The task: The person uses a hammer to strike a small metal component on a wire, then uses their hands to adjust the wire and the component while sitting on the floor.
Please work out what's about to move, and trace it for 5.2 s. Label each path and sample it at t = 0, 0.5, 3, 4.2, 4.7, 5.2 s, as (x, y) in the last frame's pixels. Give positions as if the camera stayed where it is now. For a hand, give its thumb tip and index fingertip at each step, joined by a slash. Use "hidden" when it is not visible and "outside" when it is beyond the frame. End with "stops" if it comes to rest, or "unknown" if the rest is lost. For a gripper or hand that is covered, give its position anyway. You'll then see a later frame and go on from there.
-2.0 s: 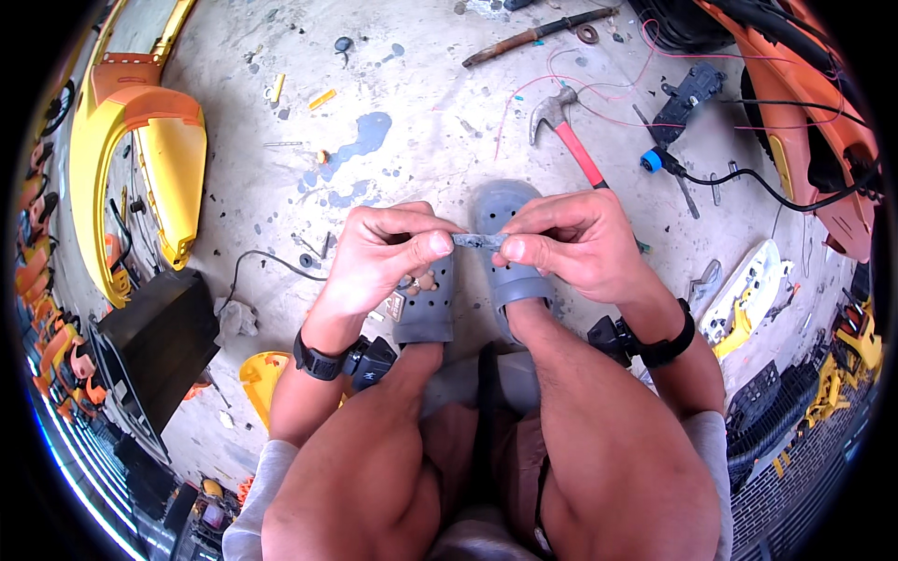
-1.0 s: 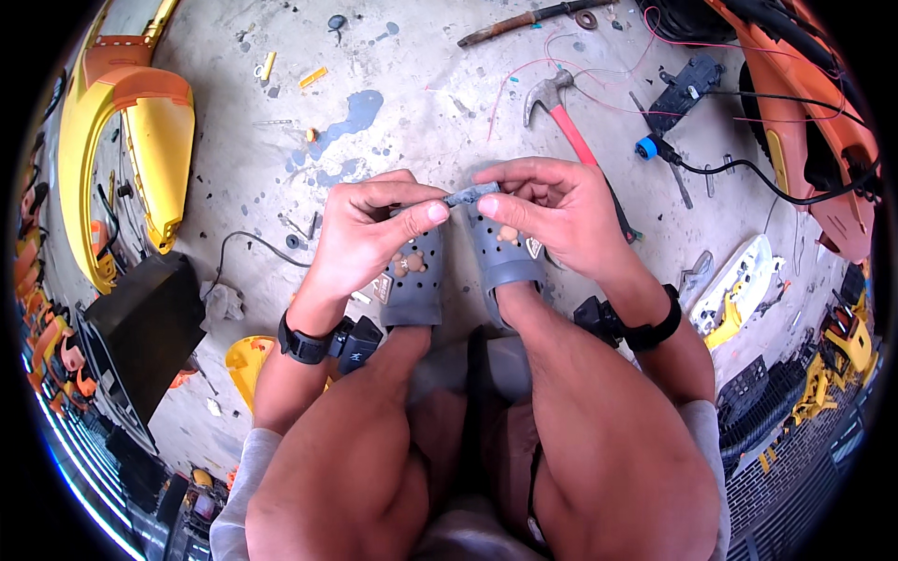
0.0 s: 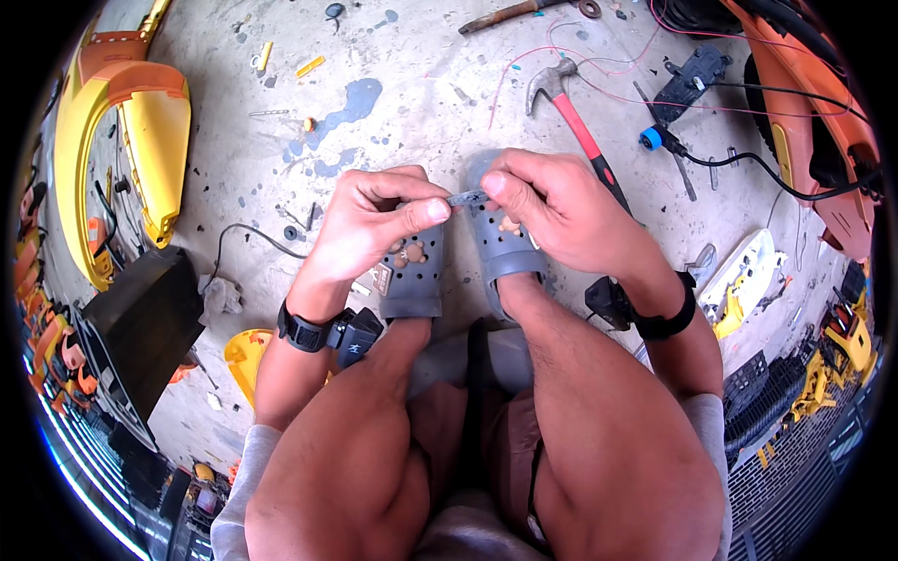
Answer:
claw hammer with red and black handle: (574, 122) (574, 122) (473, 28) (500, 41) (472, 30) (506, 99)
short black wire with small metal connector: (467, 199) (462, 190) (405, 75) (414, 66) (394, 67) (447, 90)
left hand: (445, 213)/(447, 207) (438, 192)/(453, 194) (396, 161)/(392, 117) (403, 158)/(407, 111) (395, 160)/(403, 115) (409, 154)/(425, 107)
right hand: (486, 187)/(494, 197) (488, 167)/(485, 198) (513, 82)/(520, 99) (499, 107)/(512, 106) (489, 89)/(495, 91) (537, 147)/(535, 156)

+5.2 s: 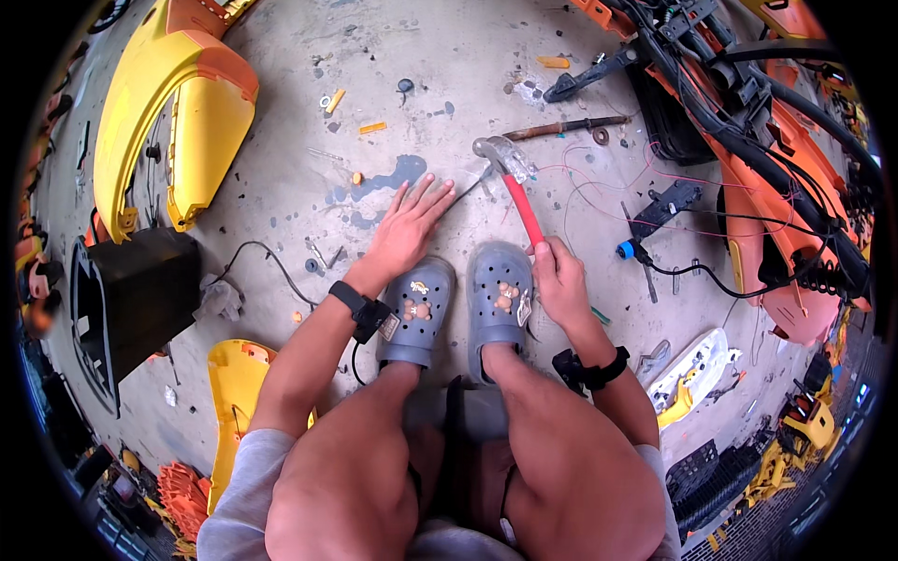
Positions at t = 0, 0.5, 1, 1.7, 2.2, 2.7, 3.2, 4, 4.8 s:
claw hammer with red and black handle: (522, 205) (549, 173) (575, 145) (522, 194) (506, 199) (518, 205) (532, 188) (569, 133) (528, 185)
left hand: (430, 228)/(454, 193) (414, 234)/(452, 199) (413, 235)/(453, 199) (421, 231)/(455, 200) (421, 231)/(456, 199) unknown
right hand: (537, 246)/(532, 252) (535, 225)/(532, 224) (546, 214)/(547, 219) (532, 223)/(538, 235) (520, 227)/(531, 230) (532, 234)/(538, 236) (530, 230)/(541, 228) (571, 202)/(576, 202) (532, 230)/(541, 224)

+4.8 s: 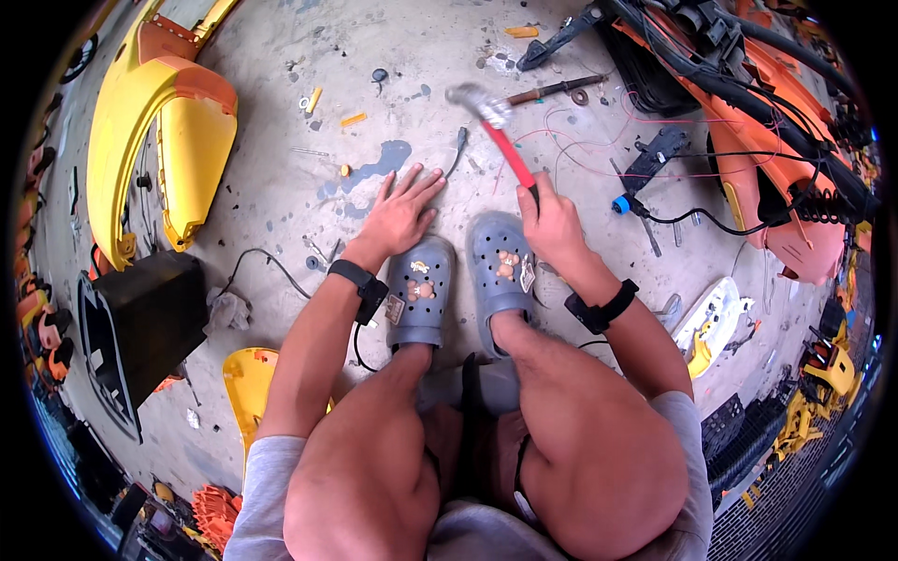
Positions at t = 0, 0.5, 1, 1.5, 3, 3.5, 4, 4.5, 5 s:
claw hammer with red and black handle: (508, 151) (537, 133) (561, 111) (559, 102) (533, 121) (556, 112) (513, 120) (524, 137) (530, 138)
right hand: (519, 194)/(528, 187) (525, 189)/(532, 179) (531, 172)/(539, 164) (534, 166)/(538, 161) (550, 172)/(551, 169) (555, 172)/(554, 179) (529, 180)/(532, 184) (538, 190)/(541, 196) (546, 183)/(550, 195)

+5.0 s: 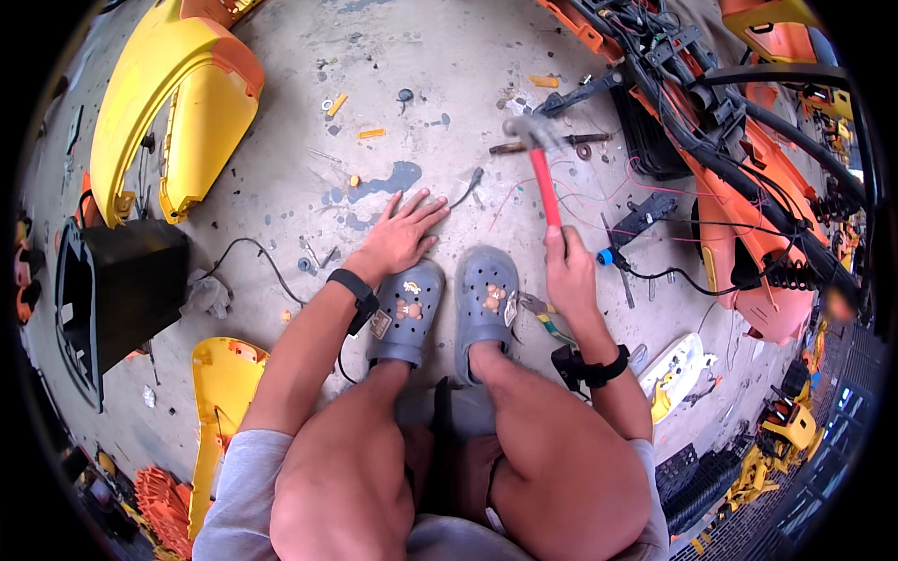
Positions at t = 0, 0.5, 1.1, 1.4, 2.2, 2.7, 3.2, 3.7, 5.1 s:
claw hammer with red and black handle: (546, 187) (545, 191) (569, 170) (518, 229) (599, 155) (566, 158) (539, 198) (524, 184) (518, 234)
right hand: (553, 231)/(553, 241) (550, 236)/(553, 244) (565, 228)/(560, 231) (524, 261)/(533, 262) (576, 218)/(569, 223) (563, 221)/(563, 222) (549, 244)/(552, 249) (541, 230)/(544, 242) (533, 255)/(541, 257)

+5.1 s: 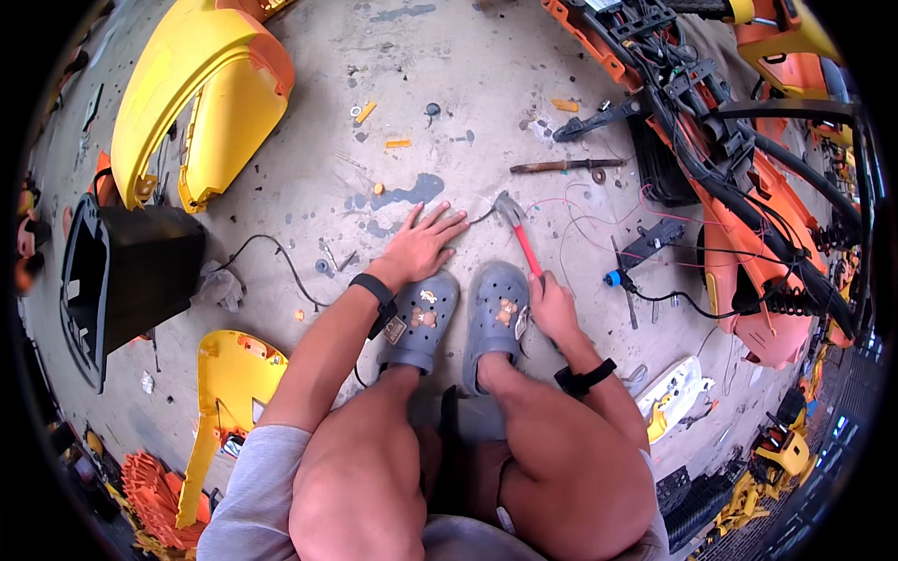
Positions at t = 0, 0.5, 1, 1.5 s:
claw hammer with red and black handle: (526, 250) (527, 245) (526, 244) (538, 230)

